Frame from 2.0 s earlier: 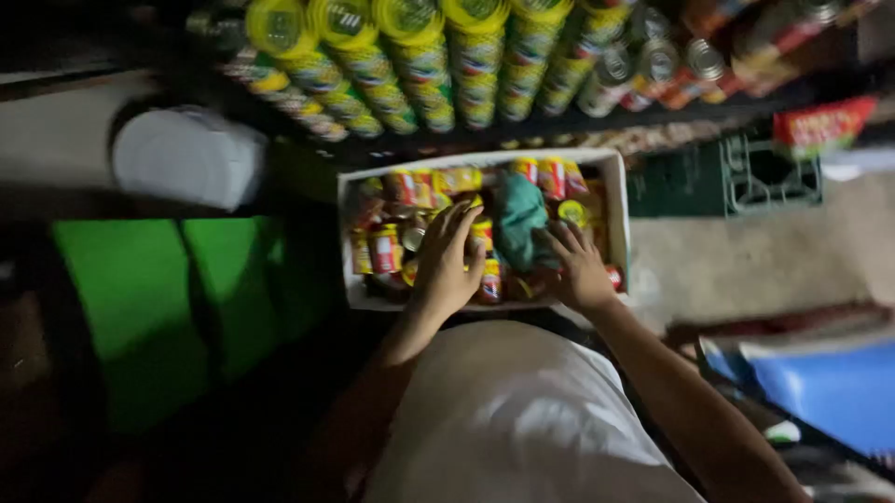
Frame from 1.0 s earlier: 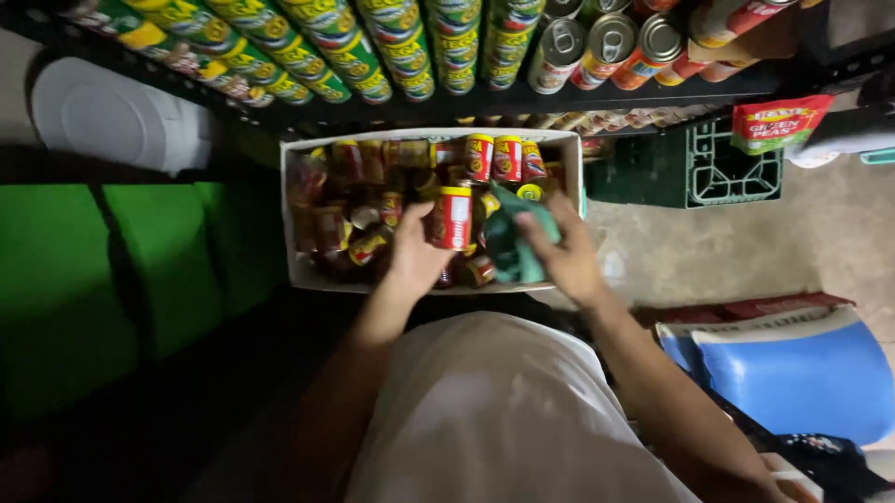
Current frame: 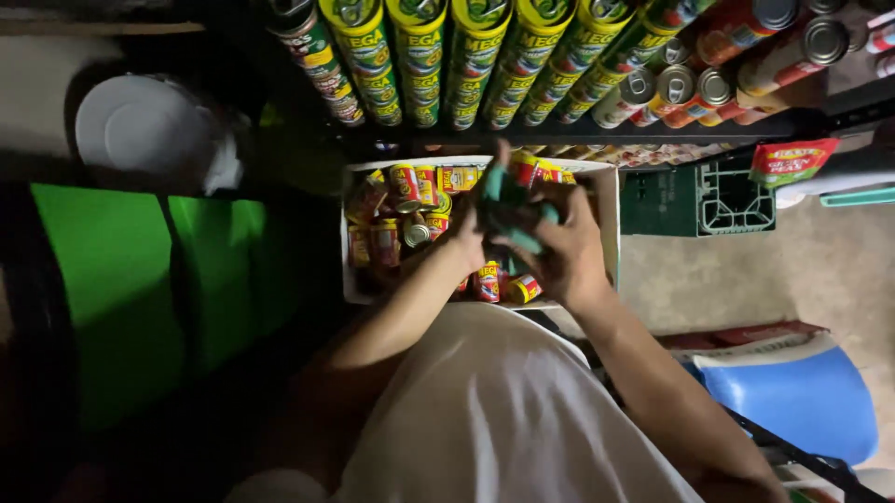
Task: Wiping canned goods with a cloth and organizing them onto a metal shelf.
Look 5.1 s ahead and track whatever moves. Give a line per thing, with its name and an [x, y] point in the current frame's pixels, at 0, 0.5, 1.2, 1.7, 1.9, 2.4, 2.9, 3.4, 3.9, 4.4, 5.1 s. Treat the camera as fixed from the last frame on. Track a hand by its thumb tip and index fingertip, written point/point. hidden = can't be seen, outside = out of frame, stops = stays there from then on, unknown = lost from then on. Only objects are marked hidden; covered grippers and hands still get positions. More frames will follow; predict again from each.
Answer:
green cloth: [506, 217] [522, 218] [501, 221] [553, 186] [503, 239] [503, 223] [547, 207] [500, 229] [504, 217] [553, 201] [495, 206]
red and yellow sardine can: hidden hidden [509, 165] [509, 210] [521, 177] [522, 173] [507, 190] [473, 171] [469, 179] [515, 205] [466, 202]
left hand: [488, 179]/[512, 179] [499, 172]/[528, 174] [482, 154]/[510, 172] [490, 160]/[519, 175] [493, 147]/[521, 160] [488, 161]/[517, 167] [488, 167]/[516, 166] [474, 169]/[484, 163] [469, 178]/[472, 174] [543, 214]/[533, 162] [474, 220]/[485, 171]
right hand: [499, 239]/[517, 222] [523, 212]/[553, 200] [509, 243]/[527, 226] [550, 183]/[575, 165] [506, 260]/[520, 235] [508, 245]/[532, 227] [553, 216]/[571, 198] [506, 240]/[512, 224] [512, 226]/[520, 211] [565, 231]/[566, 202] [501, 250]/[504, 221]

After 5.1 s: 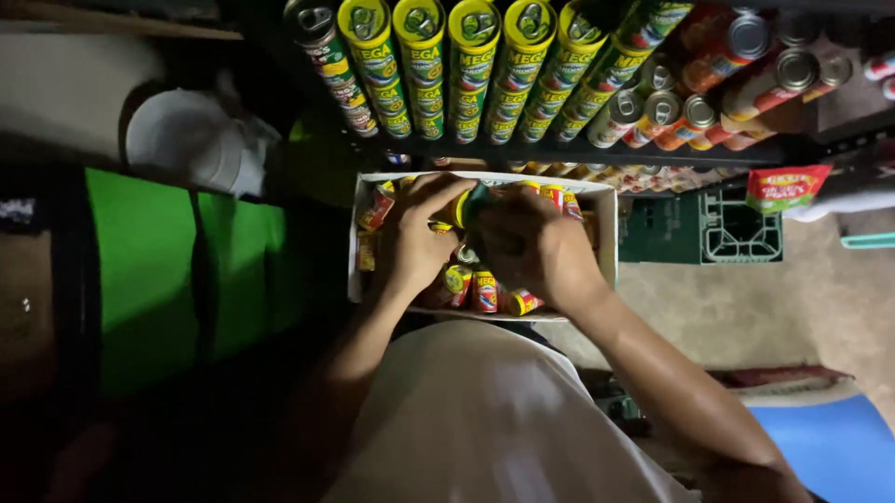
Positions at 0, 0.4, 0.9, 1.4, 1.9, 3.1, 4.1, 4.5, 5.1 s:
green cloth: [485, 217] [487, 222] [519, 258] [566, 233] [507, 204] stops
red and yellow sardine can: [457, 210] [453, 218] [502, 220] [544, 221] [492, 154] outside outside outside hidden
left hand: [464, 228]/[477, 182] [469, 223]/[479, 188] [522, 237]/[539, 199] [548, 218]/[506, 195] [478, 168]/[468, 134] outside outside outside outside
right hand: [485, 253]/[489, 226] [476, 246]/[483, 228] [525, 237]/[528, 220] [579, 256]/[600, 220] [493, 201]/[498, 157] outside outside outside outside

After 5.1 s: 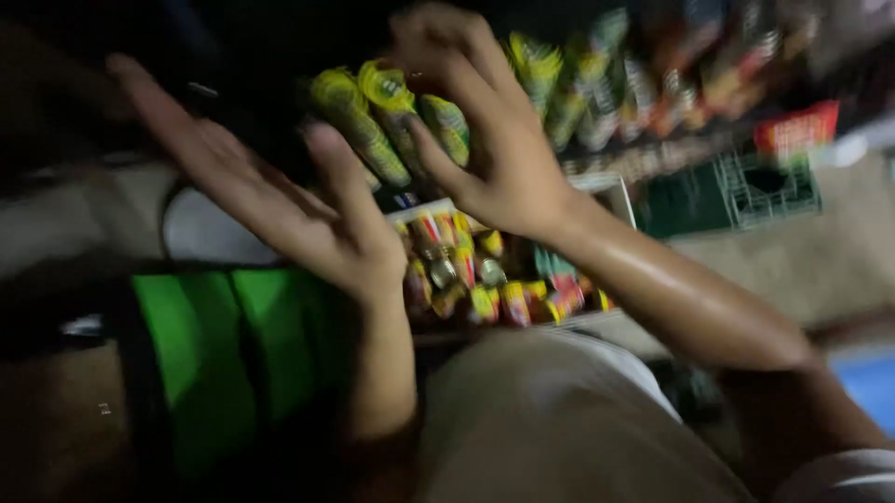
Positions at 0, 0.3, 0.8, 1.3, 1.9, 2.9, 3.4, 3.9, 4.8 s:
green cloth: [552, 261] [564, 245] [643, 251] [628, 247] [538, 243] [606, 235] [625, 213] [624, 215] [643, 254]
red and yellow sardine can: hidden [548, 213] [559, 219] [558, 262] [505, 265] [565, 259] [583, 258] [583, 249] [589, 219]
left hand: [336, 148]/[239, 107] [479, 241]/[473, 217] [574, 222]/[540, 214] [544, 257]/[547, 253] [499, 251]/[515, 255] [541, 235]/[568, 237] [567, 223]/[579, 225] [577, 210]/[582, 214] [578, 212]/[592, 209]
right hand: [405, 124]/[392, 64] [568, 289]/[563, 248] [658, 273]/[664, 244] [642, 222]/[655, 224] [523, 263]/[544, 241] [593, 246]/[621, 217] [612, 222]/[633, 218] [607, 231]/[637, 202] [625, 268]/[642, 247]

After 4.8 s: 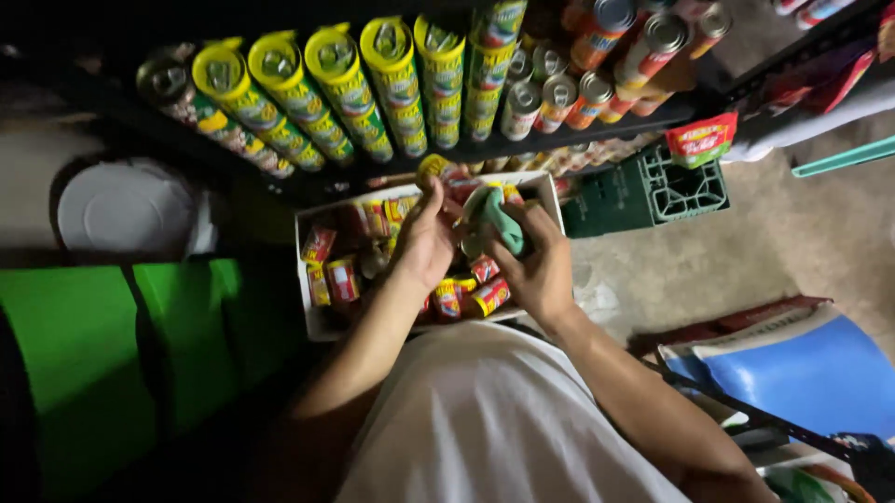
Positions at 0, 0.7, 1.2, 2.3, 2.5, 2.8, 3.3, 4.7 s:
green cloth: [498, 221] [483, 228] [511, 215] [481, 215] [499, 210] [499, 209] [500, 225] [419, 194]
red and yellow sardine can: [447, 183] [443, 183] [456, 190] [454, 215] [467, 206] [471, 206] [478, 211] [328, 209]
left hand: [433, 176]/[459, 172] [433, 177]/[452, 178] [442, 188]/[452, 192] [484, 226]/[480, 175] [481, 226]/[481, 176] [482, 225]/[484, 180] [470, 212]/[499, 175] [317, 207]/[319, 175]
right hand: [480, 236]/[497, 213] [471, 254]/[475, 225] [493, 222]/[501, 203] [471, 234]/[480, 220] [490, 223]/[497, 204] [496, 227]/[502, 207] [481, 233]/[492, 217] [347, 244]/[343, 202]

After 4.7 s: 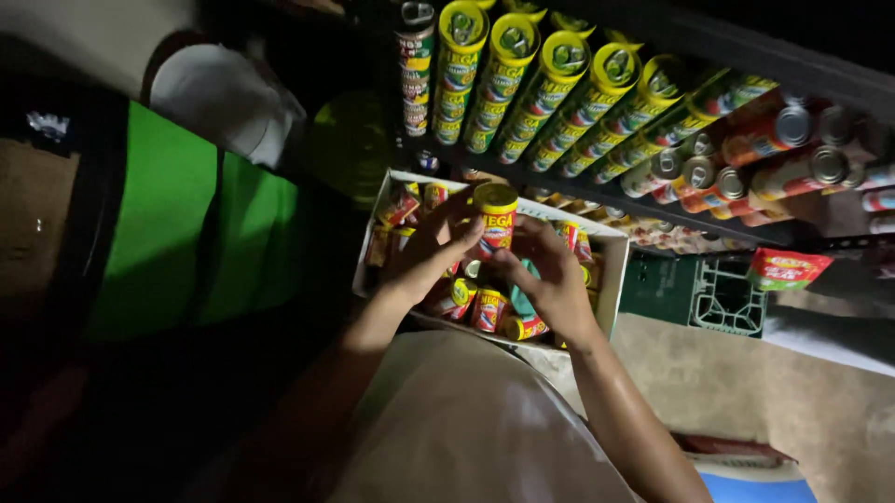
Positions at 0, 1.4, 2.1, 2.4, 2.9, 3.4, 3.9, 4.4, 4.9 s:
green cloth: [524, 286] [524, 286] [524, 286] [524, 286] [524, 286] [606, 282] [689, 254] [601, 203] [618, 189]
red and yellow sardine can: [494, 221] outside outside outside hidden hidden hidden hidden hidden
red and yellow sardine can: [476, 217] [476, 217] [476, 217] [476, 217] [476, 217] [469, 210] [487, 218] [533, 216] [547, 210]
left hand: [494, 216]/[490, 186] outside outside [442, 120]/[421, 48] [479, 265]/[488, 230] [472, 226]/[494, 197] [501, 218]/[492, 195] [544, 187]/[557, 195] [556, 195]/[559, 195]
right hand: [490, 257]/[503, 221] outside outside [509, 114]/[520, 62] [551, 291]/[549, 259] [579, 326]/[579, 316] [611, 298]/[617, 295] [511, 274]/[539, 247] [527, 257]/[550, 224]

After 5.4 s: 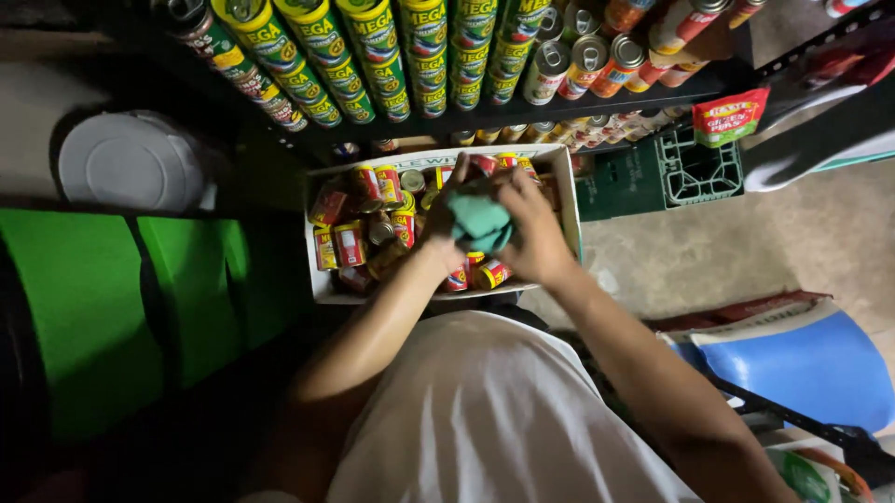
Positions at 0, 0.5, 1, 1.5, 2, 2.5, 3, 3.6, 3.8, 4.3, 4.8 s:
green cloth: [480, 219] [502, 183] [517, 174] [514, 198] [489, 238] [502, 242] [515, 226] [539, 209] [513, 234] [505, 215] [492, 195]
red and yellow sardine can: [480, 170] [474, 214] [482, 213] [483, 210] [497, 186] [468, 183] [476, 176] [484, 176] [487, 170] [483, 185] [470, 187]
left hand: [467, 170]/[485, 171] [461, 184]/[482, 178] [473, 184]/[492, 189] [476, 173]/[496, 181] [474, 181]/[490, 194] [451, 163]/[480, 167] [459, 168]/[476, 176] [476, 169]/[487, 174] [506, 184]/[489, 148] [480, 208]/[492, 162] [476, 206]/[484, 166]
right hand: [483, 243]/[484, 200] [501, 203]/[519, 156] [516, 205]/[532, 155] [503, 217]/[520, 179] [482, 258]/[492, 231] [485, 262]/[501, 233] [499, 251]/[515, 220] [527, 222]/[540, 197] [515, 217]/[526, 203] [508, 252]/[503, 208] [502, 229]/[507, 200]

